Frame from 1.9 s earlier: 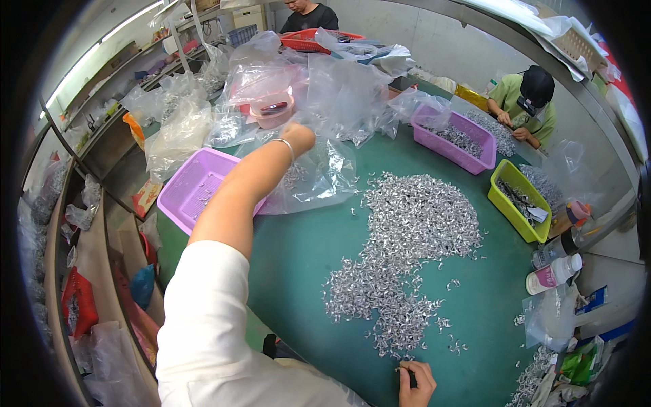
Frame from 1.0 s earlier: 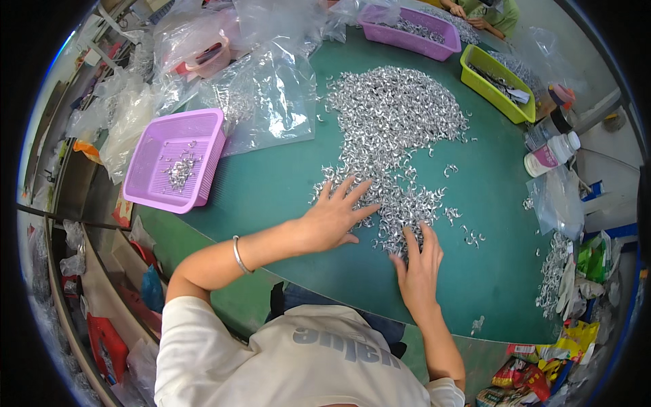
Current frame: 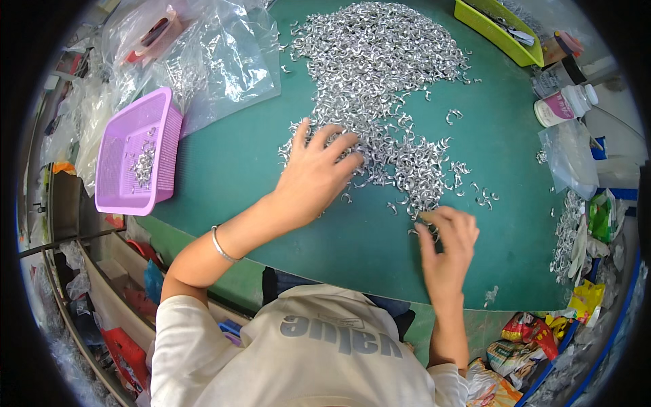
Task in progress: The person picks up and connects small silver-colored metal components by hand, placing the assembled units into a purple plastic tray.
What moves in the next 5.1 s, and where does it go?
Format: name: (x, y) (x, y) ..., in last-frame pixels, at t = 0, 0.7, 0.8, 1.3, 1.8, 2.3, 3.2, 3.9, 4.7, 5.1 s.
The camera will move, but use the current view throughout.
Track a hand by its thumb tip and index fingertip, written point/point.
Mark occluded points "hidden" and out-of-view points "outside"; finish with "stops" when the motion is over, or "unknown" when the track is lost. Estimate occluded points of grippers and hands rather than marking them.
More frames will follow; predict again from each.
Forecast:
small curved silver metal piece: hidden (387, 255) (387, 256) (351, 238) hidden hidden hidden hidden hidden hidden
small curved silver metal piece: hidden hidden hidden hidden (386, 244) (387, 251) (372, 221) hidden hidden hidden
left hand: (343, 174)/(357, 162) (376, 256)/(383, 244) (376, 257)/(384, 246) (363, 247)/(373, 232) (379, 248)/(386, 233) (378, 253)/(382, 242) (359, 219)/(359, 211) (238, 31)/(235, 24) (373, 244)/(381, 225) (382, 243)/(389, 230)
right hand: (422, 227)/(426, 215) (386, 263)/(391, 251) (386, 265)/(391, 252) (410, 223)/(416, 209) (399, 248)/(391, 239) (382, 261)/(391, 248) (391, 254)/(397, 241) (423, 236)/(430, 221) (383, 249)/(390, 238) (394, 251)/(404, 241)

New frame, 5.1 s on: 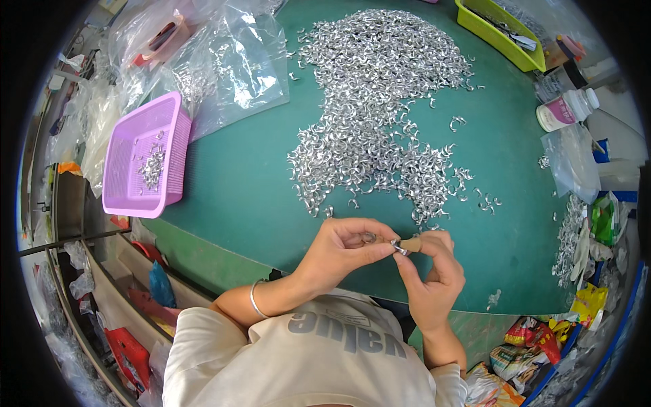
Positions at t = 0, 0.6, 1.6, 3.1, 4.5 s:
small curved silver metal piece: (399, 247) (436, 244) (431, 257) (485, 225) (469, 250)
left hand: (388, 247)/(394, 234) (421, 252)/(431, 228) unknown
right hand: (400, 254)/(408, 245) (433, 250)/(441, 237) (427, 262)/(430, 249) (488, 223)/(494, 215) (464, 258)/(479, 245)

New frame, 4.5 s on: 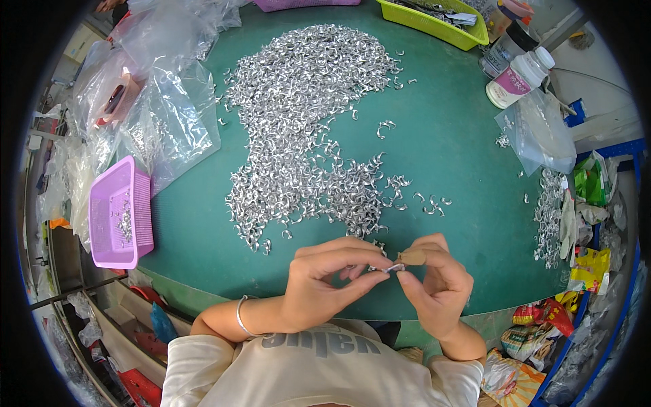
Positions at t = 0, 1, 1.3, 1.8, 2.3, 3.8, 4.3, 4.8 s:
small curved silver metal piece: (395, 268) (398, 265) (390, 268) (506, 149) hidden hidden hidden hidden
left hand: (380, 276)/(387, 261) (363, 276)/(383, 259) (370, 272)/(376, 250) (345, 227)/(358, 202) (317, 137)/(320, 130) (314, 238)/(325, 223) (331, 249)/(331, 243) (337, 259)/(342, 248)
right hand: (394, 275)/(406, 260) (393, 274)/(400, 257) (391, 277)/(397, 259) (507, 154)/(510, 154) (443, 216)/(445, 207) (369, 266)/(368, 256) (384, 236)/(385, 223) (398, 265)/(398, 253)

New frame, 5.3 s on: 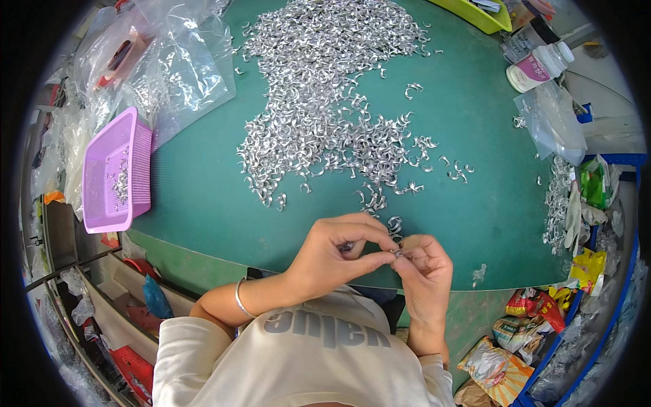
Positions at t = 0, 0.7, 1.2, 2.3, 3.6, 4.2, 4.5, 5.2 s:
small curved silver metal piece: (397, 251) (411, 246) (415, 251) hidden hidden hidden hidden hidden
bunch of silver metal pieces: (346, 246) (361, 249) (361, 250) hidden (352, 258) (343, 252) (339, 249) (340, 240)
small curved silver metal piece: hidden hidden hidden hidden (366, 256) (381, 255) (380, 256) hidden
left hand: (386, 258)/(392, 248) (350, 202)/(399, 211) (356, 224)/(395, 207) (358, 233)/(366, 236) (366, 222)/(367, 247) (372, 264)/(380, 246) (369, 264)/(375, 251) (340, 233)/(349, 239)
right hand: (395, 259)/(403, 242) (409, 255)/(418, 243) (408, 259)/(420, 249) (396, 242)/(408, 232) (365, 266)/(369, 246) (386, 256)/(389, 234) (383, 257)/(395, 235) (393, 234)/(394, 222)

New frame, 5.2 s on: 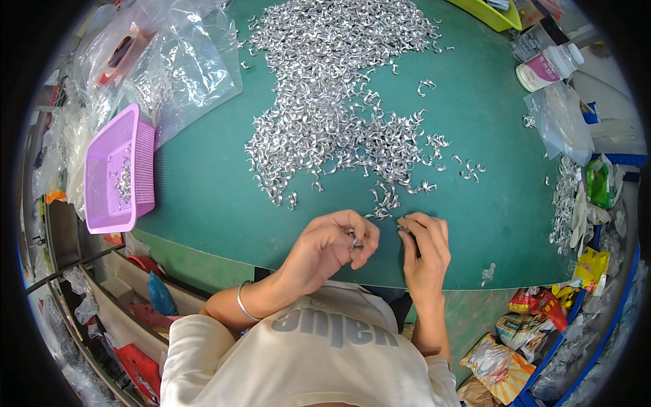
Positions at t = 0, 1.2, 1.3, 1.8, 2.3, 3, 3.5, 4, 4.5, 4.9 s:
bunch of silver metal pieces: (353, 240) (368, 248) (369, 248) (360, 262) (369, 237) (371, 239) (371, 242) (365, 244) (370, 237) (372, 232)
small curved silver metal piece: (401, 226) (396, 254) (396, 254) (371, 257) hidden hidden hidden hidden hidden hidden
small curved silver metal piece: hidden hidden hidden hidden (436, 205) (411, 250) (410, 252) hidden hidden hidden
small curved silver metal piece: hidden hidden hidden hidden hidden hidden hidden (420, 192) (412, 239) (411, 244)
left hand: (353, 233)/(363, 239) (386, 254)/(397, 252) (386, 255)/(397, 252) (362, 246)/(355, 264) (362, 250)/(375, 234) (396, 247)/(401, 240) (397, 253)/(399, 249) (378, 230)/(390, 238) (405, 245)/(411, 232) (401, 242)/(404, 233)
right hand: (404, 233)/(406, 221) (392, 261)/(421, 242) (393, 261)/(420, 243) (441, 214)/(450, 202) (438, 211)/(442, 203) (406, 257)/(414, 240) (410, 255)/(412, 242) (429, 198)/(433, 187) (409, 244)/(412, 233) (405, 251)/(413, 236)

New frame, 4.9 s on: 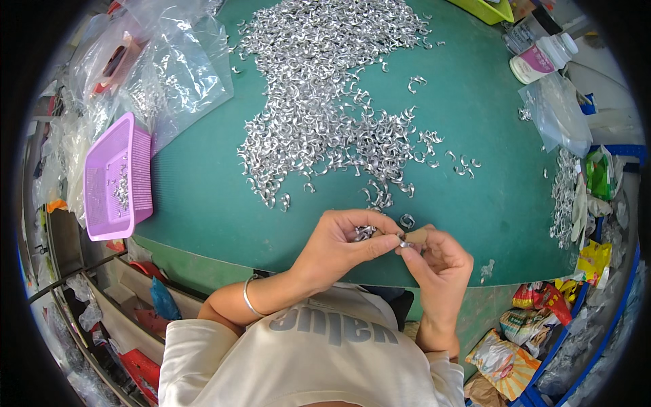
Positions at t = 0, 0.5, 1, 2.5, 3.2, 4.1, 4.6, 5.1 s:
bunch of silver metal pieces: (364, 233) (270, 205) hidden (355, 241) hidden (344, 240) hidden hidden
small curved silver metal piece: (404, 244) (311, 198) hidden hidden hidden hidden hidden hidden
small curved silver metal piece: hidden hidden hidden hidden (408, 191) (397, 242) (396, 255) (396, 257)
left hand: (394, 242)/(397, 233) (294, 194)/(300, 190) (137, 188)/(136, 176) (385, 255)/(390, 242) (114, 186)/(104, 179) (384, 250)/(385, 238) (385, 264)/(388, 252) (384, 267)/(387, 254)
right hand: (398, 251)/(406, 236) (405, 236)/(407, 228) (436, 217)/(438, 207) (395, 255)/(406, 239) (413, 200)/(419, 193) (398, 249)/(406, 232) (397, 257)/(398, 242) (395, 261)/(401, 248)

